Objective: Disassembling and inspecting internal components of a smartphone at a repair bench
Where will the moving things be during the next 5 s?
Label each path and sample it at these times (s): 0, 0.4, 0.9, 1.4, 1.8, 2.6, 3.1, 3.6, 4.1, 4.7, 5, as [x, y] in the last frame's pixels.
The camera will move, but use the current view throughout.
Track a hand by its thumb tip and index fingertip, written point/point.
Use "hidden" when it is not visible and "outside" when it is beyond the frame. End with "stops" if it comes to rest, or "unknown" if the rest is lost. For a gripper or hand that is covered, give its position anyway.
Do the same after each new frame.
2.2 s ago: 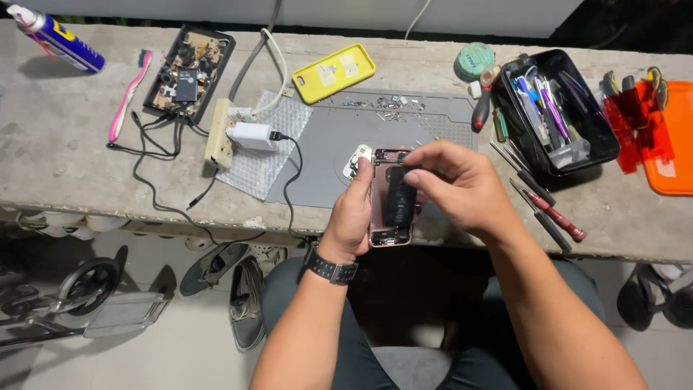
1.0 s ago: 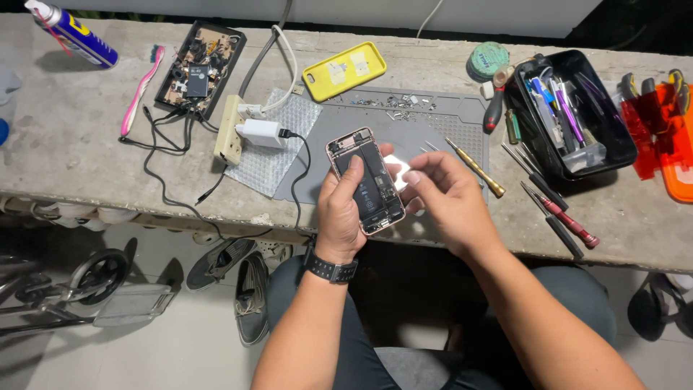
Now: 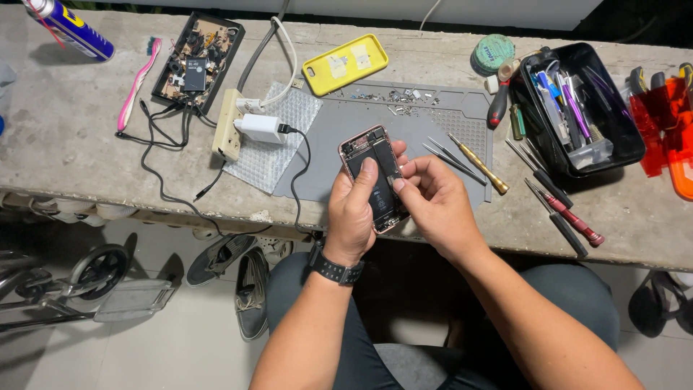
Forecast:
rose gold smartphone body: [376, 180] [372, 179] [341, 168] [369, 181] [373, 187] [375, 193] [365, 188] [336, 170] [345, 172] [353, 173] [354, 173]
black phone battery: [372, 185] [370, 185] [337, 175] [364, 184] [368, 190] [374, 197] [362, 192] [331, 174] [339, 175] [348, 177] [349, 177]
white phone screen assembly: [399, 172] [399, 172] [399, 172] [399, 172] [399, 172] [399, 172] [399, 172] [399, 172] [400, 176] [405, 151] [394, 152]
left hand: [367, 158]/[386, 144] [363, 157]/[381, 141] [326, 149]/[342, 131] [357, 162]/[374, 147] [367, 175]/[367, 136] [376, 181]/[373, 144] [359, 173]/[357, 138] [331, 161]/[335, 126] [318, 151]/[343, 132] [312, 153]/[362, 131] [316, 159]/[344, 132]
right hand: [397, 183]/[399, 173] [391, 181]/[397, 171] [430, 159]/[429, 152] [400, 181]/[393, 180] [389, 188]/[390, 190] [387, 200]/[391, 200] [383, 200]/[376, 194] [433, 175]/[428, 160] [406, 204]/[416, 170] [451, 143]/[419, 141] [428, 172]/[413, 139]

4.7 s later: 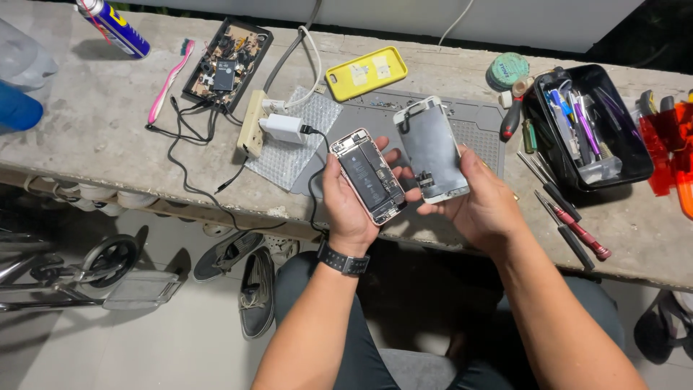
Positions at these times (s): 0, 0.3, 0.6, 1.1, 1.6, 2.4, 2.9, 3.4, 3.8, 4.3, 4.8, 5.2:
rose gold smartphone body: [369, 177] [370, 177] [369, 182] [377, 179] [380, 178] [384, 175] [359, 172] [382, 164] [405, 164] [395, 161] [434, 149] [459, 134]
white phone screen assembly: [431, 149] [418, 152] [381, 171] [371, 177] [374, 176] [382, 173] [363, 170] [403, 168] [443, 172] [427, 169] hidden hidden
left hand: [332, 155]/[380, 137] [335, 161]/[363, 137] [343, 165]/[371, 140] [342, 168]/[366, 140] [348, 167]/[369, 139] [387, 171]/[388, 142] [354, 157]/[368, 142] [377, 148]/[401, 134] [401, 133]/[423, 140] [411, 143]/[416, 145] [441, 120]/[427, 117] [358, 81]/[349, 51]
right hand: [466, 152]/[435, 149] [442, 178]/[428, 147] [396, 202]/[402, 162] [380, 208]/[390, 172] [382, 207]/[389, 174] [380, 209]/[390, 173] [374, 208]/[373, 185] [392, 208]/[400, 166] [423, 191]/[419, 157] [418, 191]/[408, 165] [444, 179]/[444, 136] [462, 160]/[461, 124]

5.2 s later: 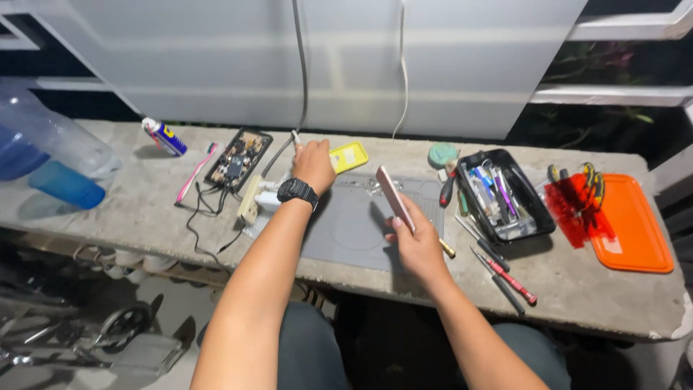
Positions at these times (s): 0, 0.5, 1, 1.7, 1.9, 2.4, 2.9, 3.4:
rose gold smartphone body: [395, 199] [395, 194] [378, 208] [355, 240] [357, 241] [361, 240] [364, 239] [366, 230]
white phone screen assembly: hidden hidden [378, 208] [355, 239] [357, 240] [361, 239] [364, 239] [366, 230]
yellow phone case: [342, 159] [341, 150] [345, 210] [335, 223] [342, 231] [357, 252] [362, 236] [365, 229]
left hand: [334, 165]/[328, 145] [321, 148]/[325, 144] [320, 182]/[321, 179] [312, 205]/[351, 209] [329, 208]/[350, 212] [368, 222]/[376, 225] [345, 217]/[348, 212] [352, 224]/[349, 214]
right hand: [399, 218]/[397, 193] [406, 207]/[400, 191] [377, 236]/[383, 195] [363, 264]/[351, 240] [363, 263]/[351, 241] [359, 248]/[360, 247] [397, 227]/[389, 217] [389, 229]/[388, 204]

